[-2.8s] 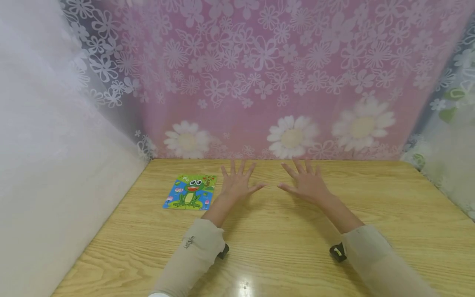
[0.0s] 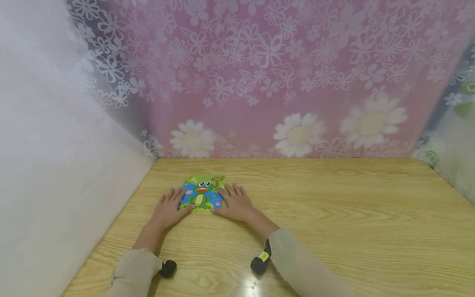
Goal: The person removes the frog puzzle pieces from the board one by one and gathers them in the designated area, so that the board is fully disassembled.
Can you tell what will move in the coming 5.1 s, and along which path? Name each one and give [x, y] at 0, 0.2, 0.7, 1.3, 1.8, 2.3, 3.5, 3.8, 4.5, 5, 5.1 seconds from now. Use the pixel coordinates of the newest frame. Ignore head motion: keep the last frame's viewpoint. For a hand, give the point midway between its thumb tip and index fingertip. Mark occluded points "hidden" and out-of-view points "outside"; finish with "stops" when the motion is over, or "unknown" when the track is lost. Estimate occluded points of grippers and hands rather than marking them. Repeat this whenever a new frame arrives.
frog puzzle board: [201, 193] [203, 196] [211, 200] [219, 203] [224, 205] [230, 208] [240, 214] [244, 215] [249, 218] stops
green and blue corner puzzle piece: [192, 181] [194, 184] [201, 188] [208, 189] [213, 192] [217, 195] [227, 199] [230, 201] [236, 202] stops
frog eyes puzzle piece: [205, 183] [207, 185] [214, 189] [221, 191] [226, 194] [231, 197] [241, 200] [244, 202] [250, 204] stops
fruit tree puzzle piece: [218, 181] [220, 184] [227, 187] [235, 190] [240, 191] [246, 194] [257, 199] [260, 200] [267, 202] stops
blue lotus puzzle piece: [189, 193] [191, 195] [198, 199] [206, 203] [210, 205] [216, 208] [225, 213] [229, 214] [235, 216] stops
left hand: [195, 196] [197, 198] [205, 203] [212, 207] [218, 210] [223, 214] unknown
right hand: [220, 198] [222, 200] [231, 205] [241, 208] [246, 211] unknown

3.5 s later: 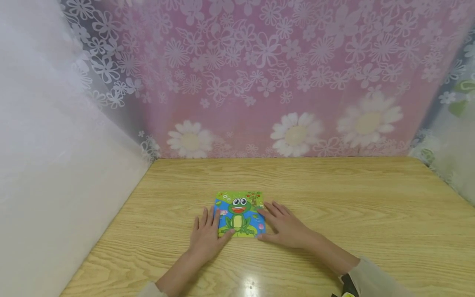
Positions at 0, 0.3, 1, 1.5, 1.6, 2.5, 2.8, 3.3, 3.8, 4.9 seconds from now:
frog puzzle board: [238, 214] [242, 215] [247, 218] stops
green and blue corner puzzle piece: [225, 200] [227, 201] [233, 202] [233, 202] [233, 202] [232, 202] [232, 203] [233, 202] stops
frog eyes puzzle piece: [239, 200] [242, 202] [248, 204] stops
fruit tree puzzle piece: [255, 199] [258, 200] [265, 202] stops
blue lotus puzzle piece: [223, 213] [227, 214] [233, 216] stops

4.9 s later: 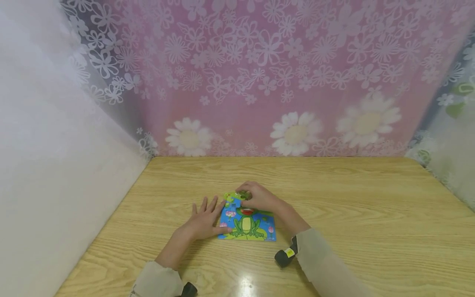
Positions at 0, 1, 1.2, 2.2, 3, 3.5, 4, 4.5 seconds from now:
green and blue corner puzzle piece: [236, 200] [278, 197] [281, 198] [282, 202] stops
right hand: [243, 197] [281, 195] [285, 196] [287, 198] [283, 197] [256, 200] stops

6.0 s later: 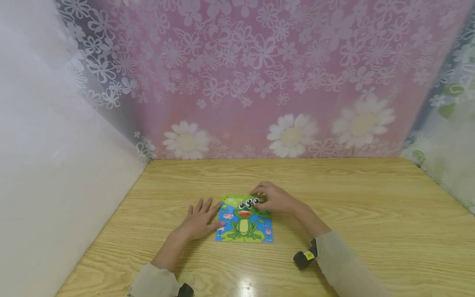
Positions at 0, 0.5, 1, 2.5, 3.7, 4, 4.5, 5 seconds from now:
frog eyes puzzle piece: [252, 201] [273, 198] [294, 196] [301, 202] stops
right hand: [257, 200] [279, 196] [299, 195] [305, 200] [264, 202] stops

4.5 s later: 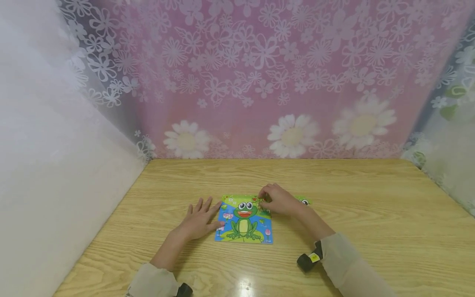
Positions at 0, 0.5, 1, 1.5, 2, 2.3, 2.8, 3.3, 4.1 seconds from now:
fruit tree puzzle piece: [261, 203] [261, 203] [261, 202] [281, 198] [304, 197] [315, 197] [322, 203] [322, 204] hidden
right hand: [263, 202] [264, 204] [265, 201] [286, 196] [311, 195] [322, 195] [328, 201] [328, 202] [290, 198]

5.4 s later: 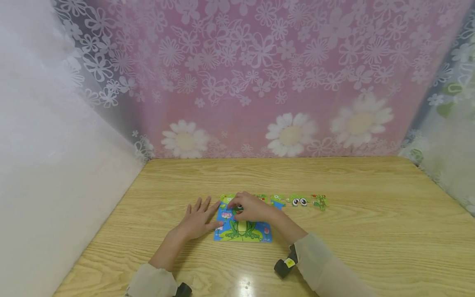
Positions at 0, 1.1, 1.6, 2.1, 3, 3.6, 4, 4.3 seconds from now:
blue lotus puzzle piece: [227, 215] [228, 214] [248, 208] [273, 210] [281, 217] [280, 220] [280, 220] hidden
right hand: [236, 213] [238, 211] [259, 205] [282, 207] [290, 215] [285, 212] [263, 211] [250, 213]

